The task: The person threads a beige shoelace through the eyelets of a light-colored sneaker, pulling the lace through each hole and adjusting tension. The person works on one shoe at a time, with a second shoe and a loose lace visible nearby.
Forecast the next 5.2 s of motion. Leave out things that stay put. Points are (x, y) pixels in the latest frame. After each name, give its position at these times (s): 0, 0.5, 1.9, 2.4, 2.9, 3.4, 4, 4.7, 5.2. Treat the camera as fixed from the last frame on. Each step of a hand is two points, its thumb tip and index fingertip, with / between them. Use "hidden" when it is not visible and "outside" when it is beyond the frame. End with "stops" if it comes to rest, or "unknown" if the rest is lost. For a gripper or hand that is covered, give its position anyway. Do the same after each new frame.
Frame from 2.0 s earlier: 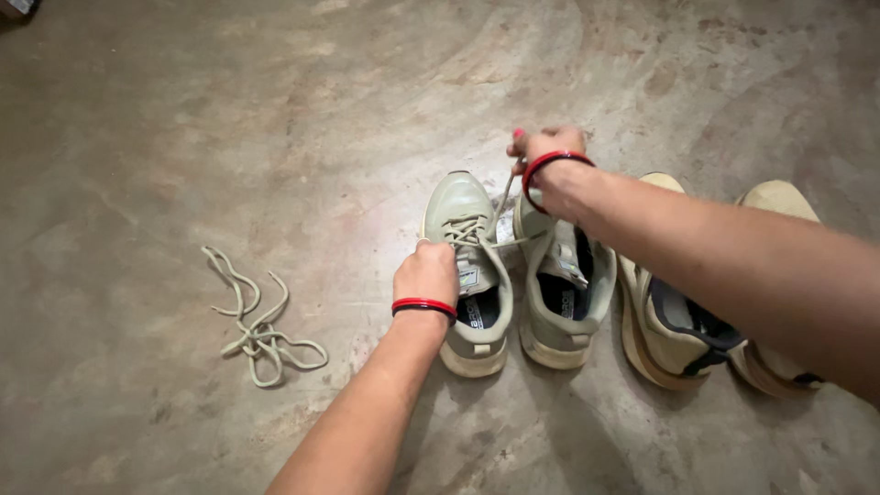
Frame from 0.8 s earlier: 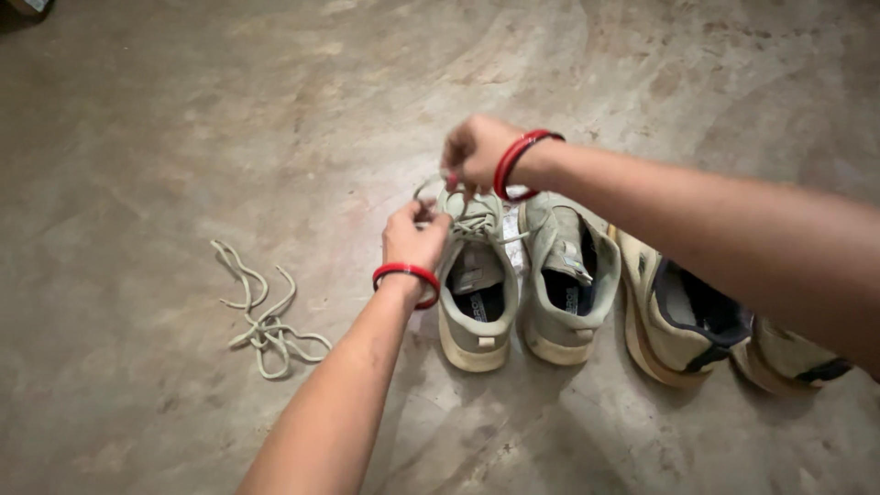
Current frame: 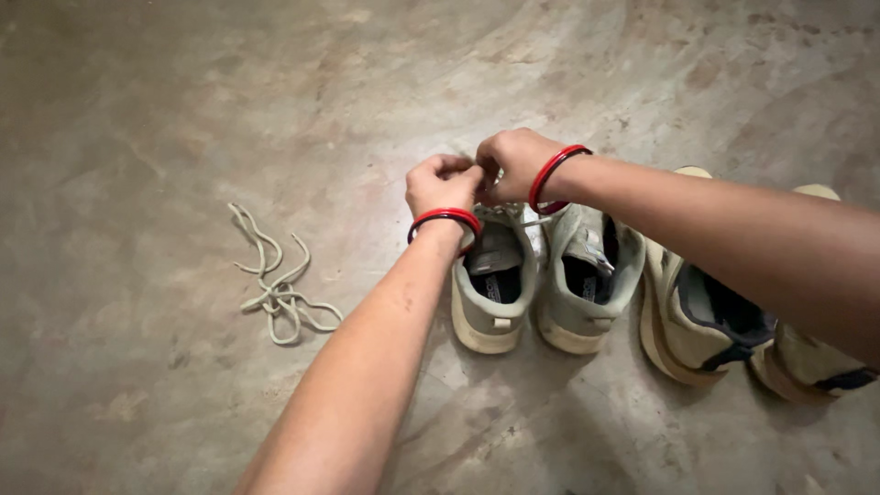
pale green sneaker: (490, 258) (494, 261) (492, 256) (490, 254) (490, 254) (491, 253) (498, 247) (492, 248) (512, 250)
beige shoelace: (492, 203) (479, 206) (490, 224) (491, 223) (491, 222) (492, 223) (480, 207) (476, 194) (493, 196)
left hand: (474, 170)/(466, 163) (484, 247)/(468, 229) (479, 234)/(468, 226) (475, 231)/(466, 222) (476, 229)/(463, 225) (478, 229)/(465, 226) (479, 220)/(469, 210) (471, 223)/(467, 226) (492, 225)/(478, 205)
right hand: (486, 199)/(488, 176) (495, 199)/(467, 191) (488, 218)/(483, 222) (489, 213)/(480, 218) (487, 215)/(479, 223) (483, 212)/(462, 214) (503, 231)/(498, 197) (491, 226)/(491, 227) (511, 228)/(518, 222)

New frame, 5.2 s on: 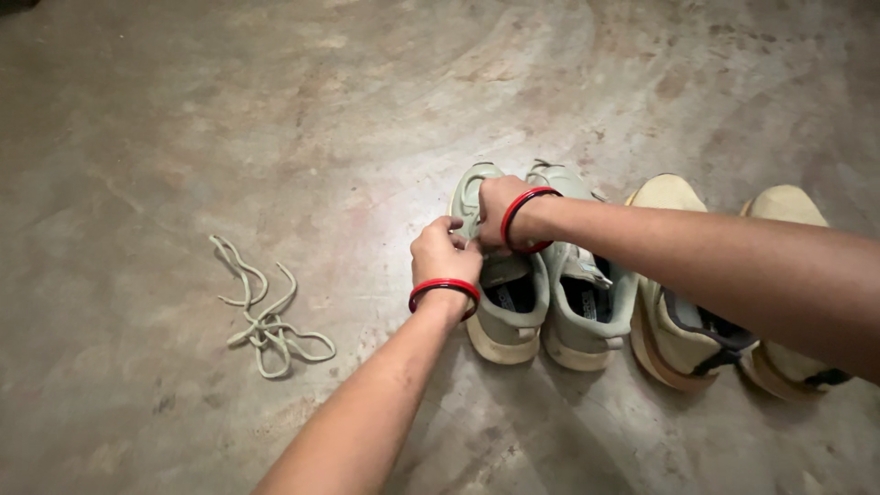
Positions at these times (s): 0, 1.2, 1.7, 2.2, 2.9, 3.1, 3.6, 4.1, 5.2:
beige shoelace: (473, 212) (465, 209) (486, 231) (480, 224) (489, 230) (495, 228) (491, 222) stops
left hand: (473, 243)/(458, 222) (462, 238)/(451, 239) (465, 236)/(450, 238) (468, 239)/(451, 237) (470, 242)/(454, 238) (467, 246)/(467, 229) (470, 247)/(462, 208) (469, 247)/(462, 229) (473, 244)/(461, 230)
right hand: (492, 243)/(500, 237) (478, 247)/(486, 231) (554, 306)/(552, 298) (489, 258)/(497, 255) (551, 302)/(564, 293) (538, 259)/(569, 243) (513, 243)/(508, 219) (510, 244)/(509, 217) (511, 228)/(504, 225)

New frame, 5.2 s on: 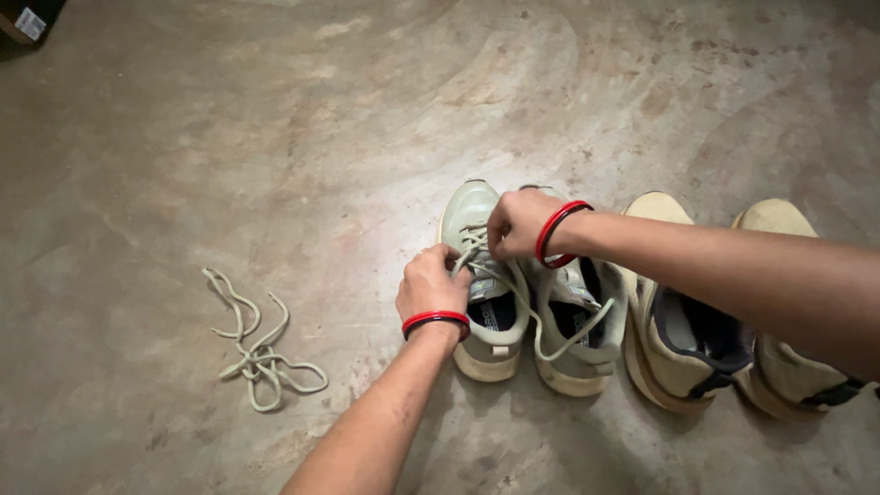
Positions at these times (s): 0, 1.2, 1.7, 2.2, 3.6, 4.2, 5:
left hand: (466, 271)/(454, 257) (492, 285)/(469, 282) (478, 280)/(472, 277) (493, 277)/(470, 270) (494, 290)/(472, 272) stops
right hand: (504, 253)/(497, 250) (490, 259)/(496, 262) (505, 243)/(496, 247) (496, 271)/(493, 261) (540, 281)/(540, 265) (464, 236)/(445, 234) (540, 297)/(544, 280)

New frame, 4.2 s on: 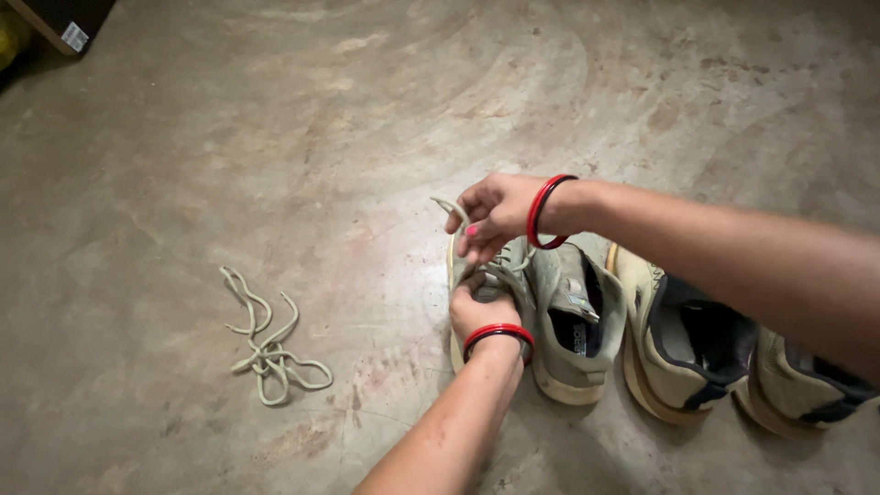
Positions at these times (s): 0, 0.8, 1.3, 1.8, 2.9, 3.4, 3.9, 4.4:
beige shoelace: (485, 241) (490, 250) (481, 236) (459, 251) (453, 262) (451, 253) (456, 268) (473, 262)
right hand: (469, 236)/(452, 234) (543, 300)/(548, 285) (494, 224)/(504, 230) (479, 271)/(472, 263) (482, 271)/(472, 268) (478, 274)/(471, 269) (489, 279)/(481, 272) (512, 279)/(512, 274)

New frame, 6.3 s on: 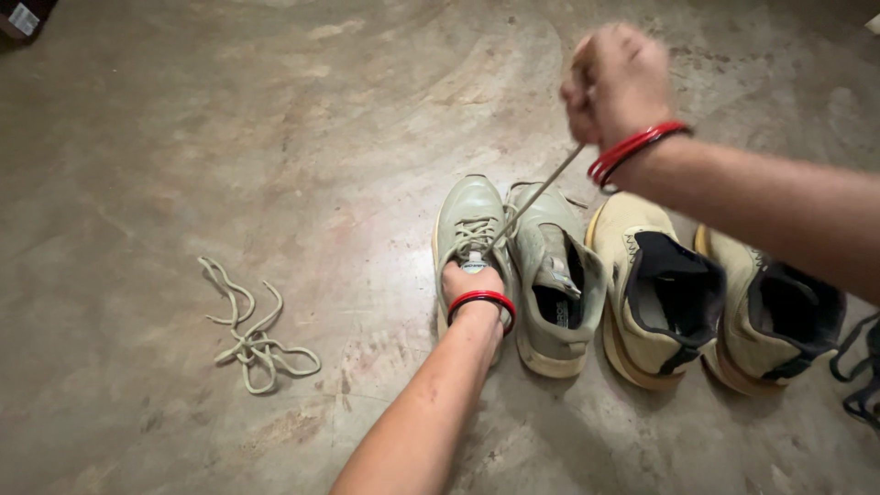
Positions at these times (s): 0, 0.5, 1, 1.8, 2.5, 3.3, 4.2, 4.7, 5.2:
beige shoelace: (506, 227) (513, 212) (478, 241) stops
left hand: (483, 269)/(470, 258) (479, 269)/(471, 259) (483, 273)/(467, 261) (478, 290)/(458, 290) (472, 272)/(473, 260) (476, 277)/(479, 267) (497, 270)/(480, 265) stops
right hand: (596, 38)/(587, 61) outside (499, 271)/(489, 232) (514, 250)/(519, 241) (518, 263)/(517, 256) (510, 270)/(517, 270) (522, 257)/(507, 248) (522, 293)/(513, 270) (512, 248)/(511, 241)

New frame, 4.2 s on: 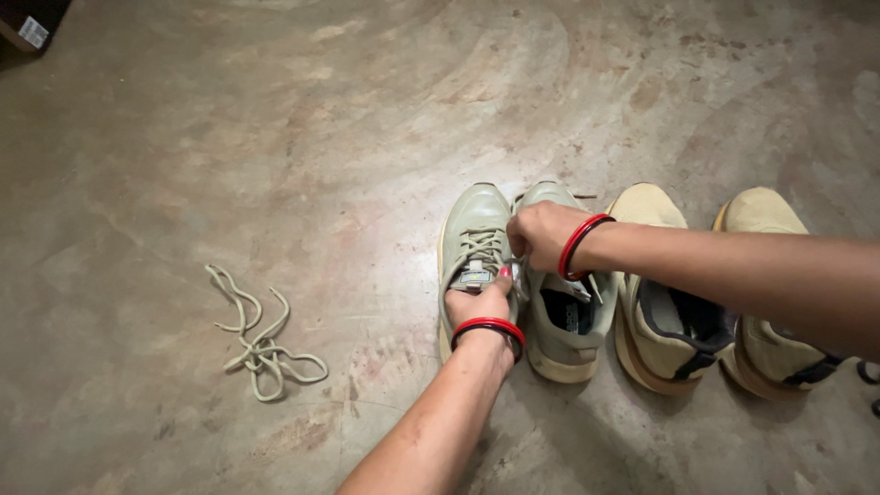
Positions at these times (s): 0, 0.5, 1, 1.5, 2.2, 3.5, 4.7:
right hand: (533, 261)/(517, 252) (533, 298)/(523, 275) (522, 252)/(520, 245) (505, 242)/(499, 232) (480, 265)/(461, 265) (476, 244)/(454, 247) (462, 246)/(463, 240)

